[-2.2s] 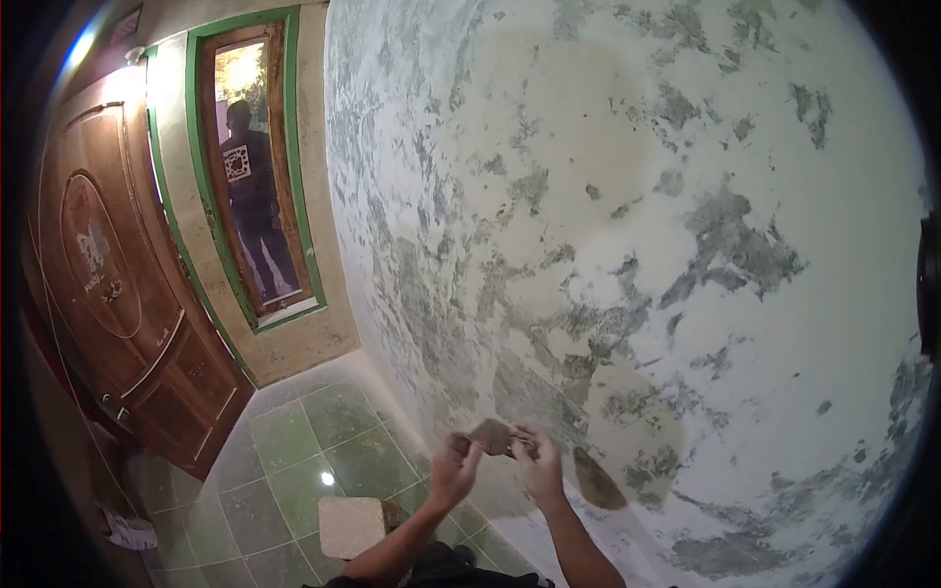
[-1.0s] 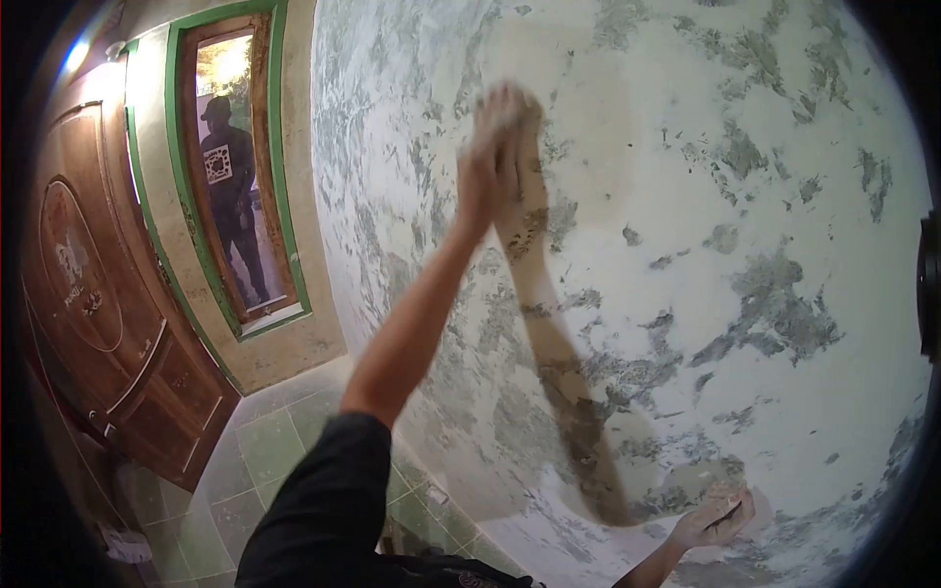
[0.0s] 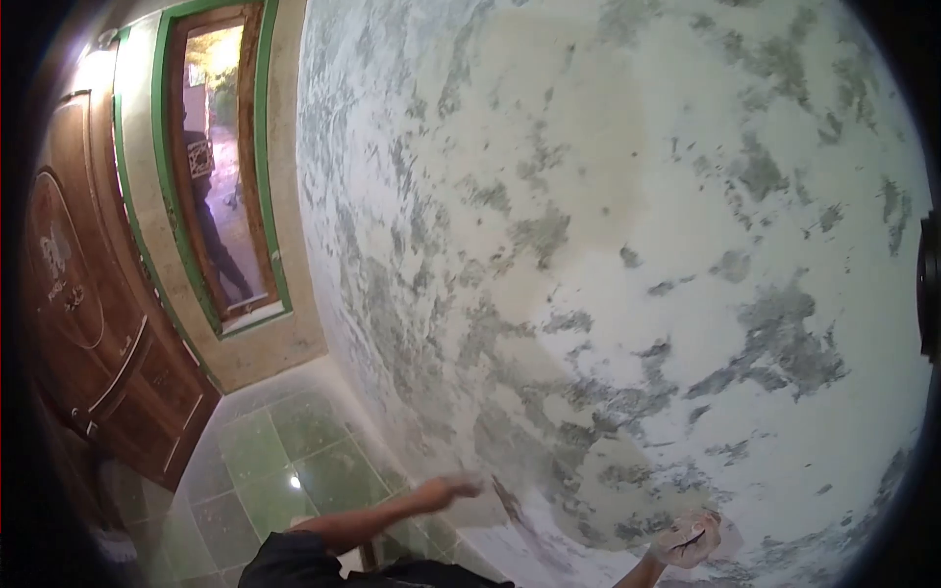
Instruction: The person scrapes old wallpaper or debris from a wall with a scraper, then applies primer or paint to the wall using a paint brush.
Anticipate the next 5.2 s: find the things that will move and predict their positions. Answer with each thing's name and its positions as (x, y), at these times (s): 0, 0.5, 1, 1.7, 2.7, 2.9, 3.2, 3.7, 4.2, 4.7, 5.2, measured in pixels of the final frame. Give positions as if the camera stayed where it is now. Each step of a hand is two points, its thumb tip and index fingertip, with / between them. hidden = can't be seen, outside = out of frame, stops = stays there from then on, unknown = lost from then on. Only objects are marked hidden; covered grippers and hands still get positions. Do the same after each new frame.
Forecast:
small folded piece of sandpaper: (468, 485) (464, 230) (365, 212) (434, 279) (463, 487) (470, 362) (534, 544) (587, 510) (500, 314) (423, 424) (525, 543)
left hand: (449, 479)/(477, 471) (457, 269)/(462, 251) (376, 257)/(382, 235) (430, 324)/(433, 297) (464, 492)/(465, 478) (469, 407)/(473, 387) (509, 540)/(523, 531) (568, 522)/(590, 508) (493, 364)/(503, 341) (435, 453)/(439, 434) (509, 540)/(536, 533)
right hand: (700, 529)/(708, 516) (698, 528)/(706, 514) (695, 525)/(705, 514) (698, 526)/(706, 512) (681, 536)/(684, 524) stops

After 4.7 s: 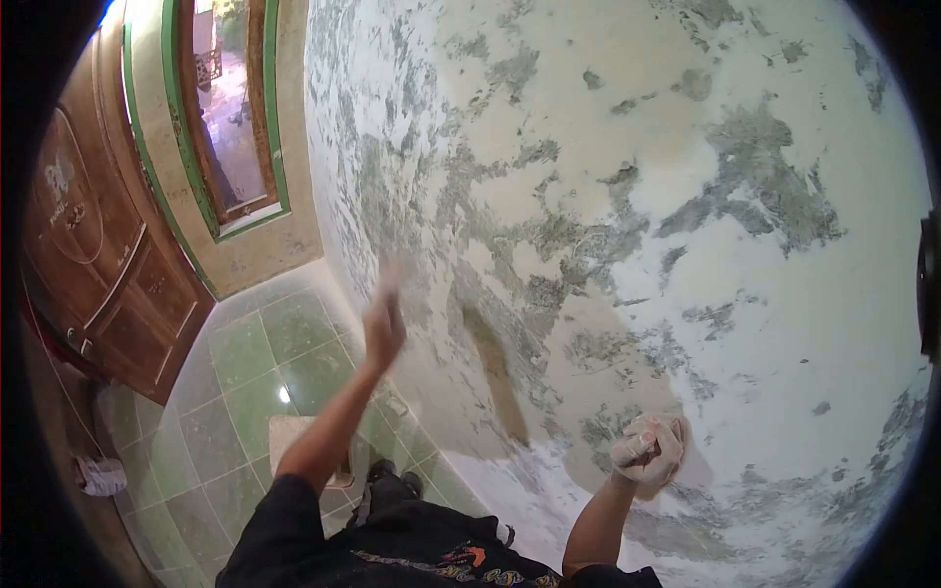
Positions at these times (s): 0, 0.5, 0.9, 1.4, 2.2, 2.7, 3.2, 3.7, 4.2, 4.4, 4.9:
small folded piece of sandpaper: (393, 282) (489, 440) outside (423, 395) (380, 312) (430, 415) (510, 447) (505, 393) (472, 473) (456, 472) (447, 474)
left hand: (401, 315)/(408, 295) (473, 435)/(500, 429) (437, 28)/(445, 26) (414, 398)/(430, 393) (387, 326)/(383, 305) (432, 414)/(436, 397) (494, 458)/(510, 445) (494, 415)/(505, 395) (462, 467)/(466, 465) (444, 465)/(450, 463) (437, 461)/(441, 460)
right hand: (656, 429)/(659, 419) (655, 425)/(662, 415) (654, 412)/(657, 406) (676, 450)/(681, 437) (634, 378)/(635, 374) (633, 374)/(636, 369) (625, 386)/(626, 378) (607, 380)/(604, 369) (498, 450)/(505, 436) (469, 475)/(469, 466) (443, 472)/(446, 467)

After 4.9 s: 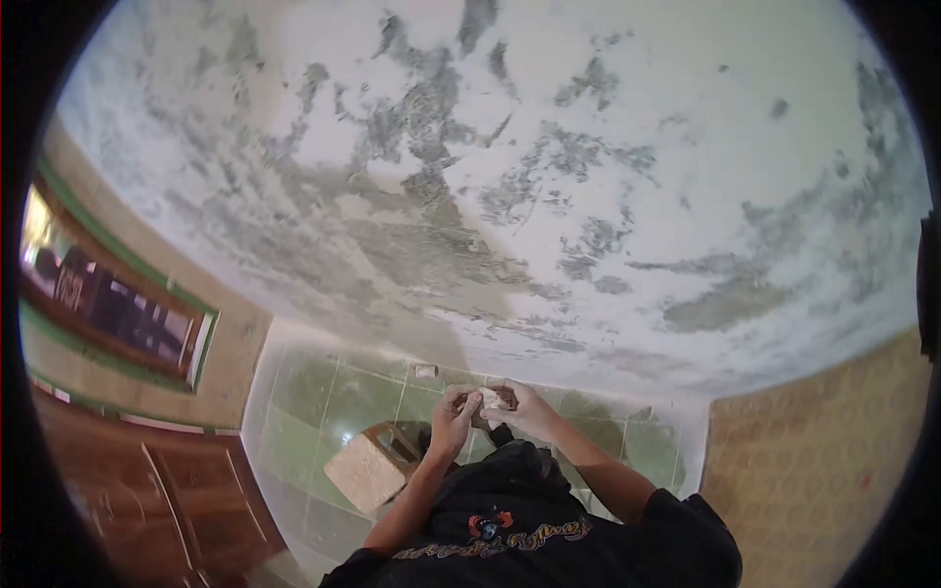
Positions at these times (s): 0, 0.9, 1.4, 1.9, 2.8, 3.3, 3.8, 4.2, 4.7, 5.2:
small folded piece of sandpaper: (493, 400) (498, 362) (776, 302) (565, 376) (598, 368) (604, 368) (618, 351) (641, 312) (678, 334) (659, 353)
left hand: (476, 396)/(478, 392) (316, 354)/(329, 358) (315, 260)/(338, 268) (468, 225)/(476, 229) (492, 238)/(498, 238) (577, 269)/(571, 270) (653, 312)/(636, 297) (663, 315)/(645, 300) stops
right hand: (486, 403)/(486, 395) (499, 372)/(498, 353) (765, 302)/(796, 284) (574, 372)/(579, 368) (593, 362)/(608, 364) (604, 363)/(610, 360) (608, 353)/(613, 346) (635, 328)/(653, 317) (660, 351)/(682, 342) (649, 361)/(663, 359)

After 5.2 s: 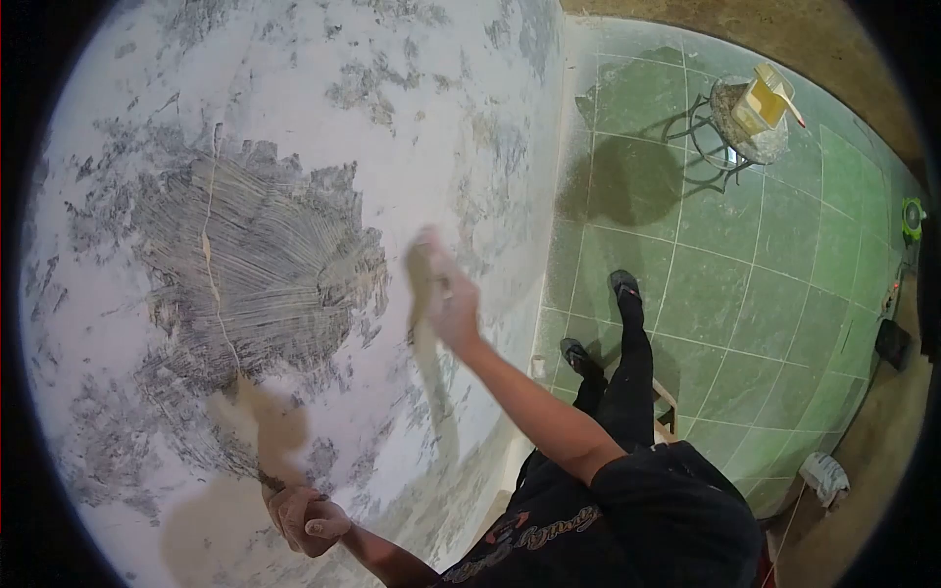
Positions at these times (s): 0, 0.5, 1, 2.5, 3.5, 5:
small folded piece of sandpaper: (428, 259) (402, 268) (410, 268) (403, 275) (468, 246) (346, 187)
left hand: (307, 527)/(306, 494) (303, 518)/(305, 489) (303, 520)/(304, 487) (312, 535)/(307, 493) (314, 534)/(310, 495) (303, 505)/(305, 481)
right hand: (443, 276)/(438, 248) (428, 287)/(413, 255) (440, 288)/(423, 257) (428, 297)/(411, 264) (468, 253)/(466, 210) (378, 211)/(352, 179)

